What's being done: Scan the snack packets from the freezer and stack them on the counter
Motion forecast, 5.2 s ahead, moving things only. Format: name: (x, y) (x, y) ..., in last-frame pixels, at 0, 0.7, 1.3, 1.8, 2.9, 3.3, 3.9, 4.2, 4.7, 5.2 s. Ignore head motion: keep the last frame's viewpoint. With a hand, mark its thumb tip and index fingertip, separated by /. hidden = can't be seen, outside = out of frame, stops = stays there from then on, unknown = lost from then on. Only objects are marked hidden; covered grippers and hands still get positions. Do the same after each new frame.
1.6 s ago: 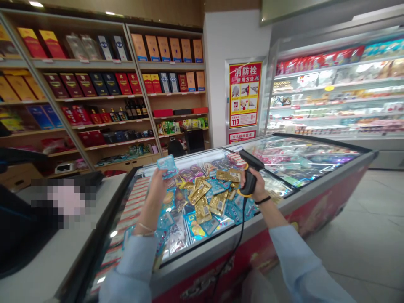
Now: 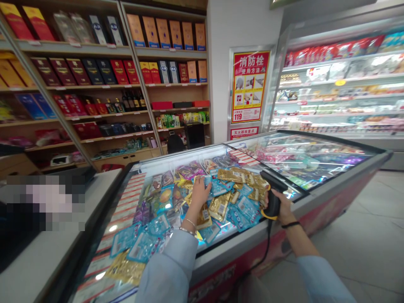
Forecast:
black and yellow barcode scanner: (274, 195) (230, 188) (174, 206) (174, 203) (169, 212) (170, 212) (170, 213) (169, 216) (170, 213) (172, 211)
blue snack packet: (158, 226) (158, 226) (158, 226) (153, 203) (140, 194) stops
left hand: (210, 183)/(205, 177) (166, 169)/(167, 165) (152, 230)/(151, 219) (152, 208)/(151, 203) (142, 195)/(137, 195) (143, 194)/(139, 194) (144, 195)/(139, 195) stops
right hand: (270, 189)/(266, 190) (229, 184)/(223, 183) (168, 198)/(171, 202) (169, 198)/(170, 201) (162, 210)/(166, 210) (162, 209)/(165, 209) (163, 208)/(167, 207) (162, 208)/(166, 208) (163, 208)/(166, 208) (165, 206)/(168, 206)

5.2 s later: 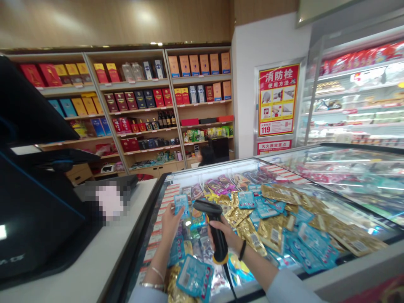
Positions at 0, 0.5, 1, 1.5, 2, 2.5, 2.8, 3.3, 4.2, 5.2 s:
black and yellow barcode scanner: (216, 228) (217, 228) (216, 224) (283, 208) (349, 225) (348, 224) (350, 224) (351, 226) (323, 215) (207, 218)
blue snack packet: (181, 205) (180, 203) (181, 200) (215, 187) (243, 201) stops
left hand: (185, 205)/(179, 208) (184, 205)/(179, 206) (185, 204)/(178, 203) (223, 192)/(215, 187) (248, 211)/(247, 202) (255, 215)/(256, 213) (255, 216)/(256, 212) (256, 215)/(256, 210) (230, 191)/(231, 189) unknown
right hand: (210, 221)/(210, 222) (210, 221)/(210, 222) (212, 219)/(211, 220) (278, 201)/(269, 202) (344, 217)/(330, 217) (345, 216)/(333, 216) (347, 217)/(334, 217) (347, 218)/(335, 217) (321, 209)/(308, 208) (200, 213)/(201, 217)

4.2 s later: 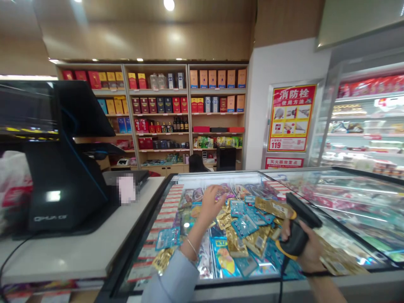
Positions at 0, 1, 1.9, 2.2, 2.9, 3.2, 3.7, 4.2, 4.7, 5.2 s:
black and yellow barcode scanner: (299, 226) (202, 214) (195, 222) (195, 223) (196, 223) (195, 223) (238, 210) (325, 237) (326, 241) (327, 242)
blue snack packet: (168, 238) hidden (165, 195) (165, 195) (166, 194) (165, 194) (185, 188) (243, 214) (238, 205) (239, 207)
right hand: (296, 220)/(289, 219) (197, 208)/(197, 213) (189, 217)/(193, 220) (188, 218)/(192, 221) (190, 218)/(192, 221) (189, 218)/(190, 220) (236, 204)/(231, 208) (324, 230)/(316, 231) stops

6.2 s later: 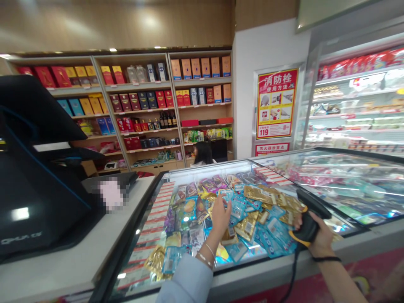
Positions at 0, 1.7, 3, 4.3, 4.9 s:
black and yellow barcode scanner: (310, 218) (199, 210) (194, 213) (265, 194) (306, 214)
blue snack packet: (175, 259) (172, 201) (163, 193) (215, 184) (229, 195)
left hand: (228, 201)/(227, 196) (173, 205)/(168, 205) (161, 196)/(163, 194) (211, 185)/(210, 183) (228, 203)/(227, 199)
right hand: (308, 212)/(304, 213) (195, 203)/(195, 208) (188, 210)/(192, 214) (261, 191)/(257, 192) (303, 208)/(294, 210)

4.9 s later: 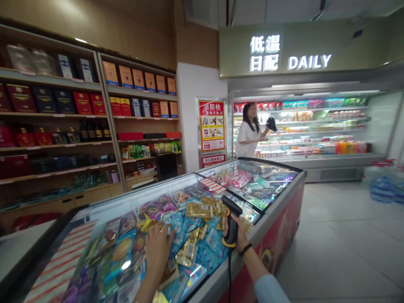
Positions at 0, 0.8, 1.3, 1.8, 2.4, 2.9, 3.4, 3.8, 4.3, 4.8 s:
black and yellow barcode scanner: (232, 220) (233, 224) (201, 225) (126, 277) (128, 256) (129, 259) (122, 267) (119, 270) (118, 273) (118, 273)
gold snack packet: outside outside outside outside (74, 294) (66, 267) (63, 267) (64, 266) (61, 266) (58, 266)
left hand: (170, 232)/(170, 227) (166, 225)/(169, 224) (75, 254)/(79, 252) outside outside/(73, 291) (72, 265)/(63, 264) (63, 265)/(57, 265) (61, 266)/(56, 266) (55, 267)/(51, 268) (51, 268)/(47, 269)
right hand: (230, 216)/(225, 218) (232, 216)/(229, 219) (198, 221)/(195, 222) (116, 274)/(121, 276) (119, 253)/(123, 256) (119, 251)/(117, 252) (112, 264)/(114, 266) (109, 269)/(113, 269) (107, 271)/(110, 273) (107, 273)/(109, 275)

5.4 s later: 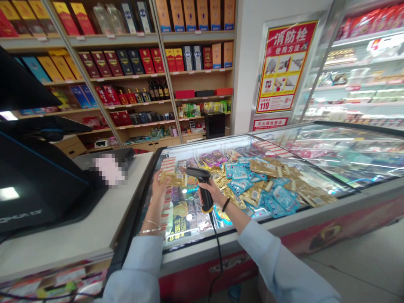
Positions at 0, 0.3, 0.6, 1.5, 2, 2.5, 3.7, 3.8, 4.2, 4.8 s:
black and yellow barcode scanner: (204, 188) (212, 184) (251, 175) (289, 179) (287, 180) (290, 181) (267, 200) (267, 200) (268, 200) (259, 196)
blue snack packet: (236, 171) (236, 171) (236, 171) (236, 171) (237, 170) (239, 170) (234, 162) (234, 161) (233, 160) (212, 164)
gold snack packet: (173, 178) (184, 180) (212, 168) (229, 190) (231, 197) stops
left hand: (169, 177)/(163, 171) (178, 178)/(172, 171) (209, 168)/(204, 161) (225, 169)/(224, 169) (236, 177)/(230, 177) (236, 171)/(230, 171) (230, 163)/(224, 165) (229, 163)/(224, 164) (229, 163)/(223, 165) (211, 165)/(203, 169)
right hand: (198, 183)/(198, 185) (209, 179)/(208, 182) (247, 171)/(243, 172) (289, 174)/(282, 175) (287, 175)/(280, 176) (288, 176)/(282, 176) (264, 195)/(258, 195) (264, 196)/(258, 195) (265, 196)/(258, 195) (255, 192)/(249, 191)

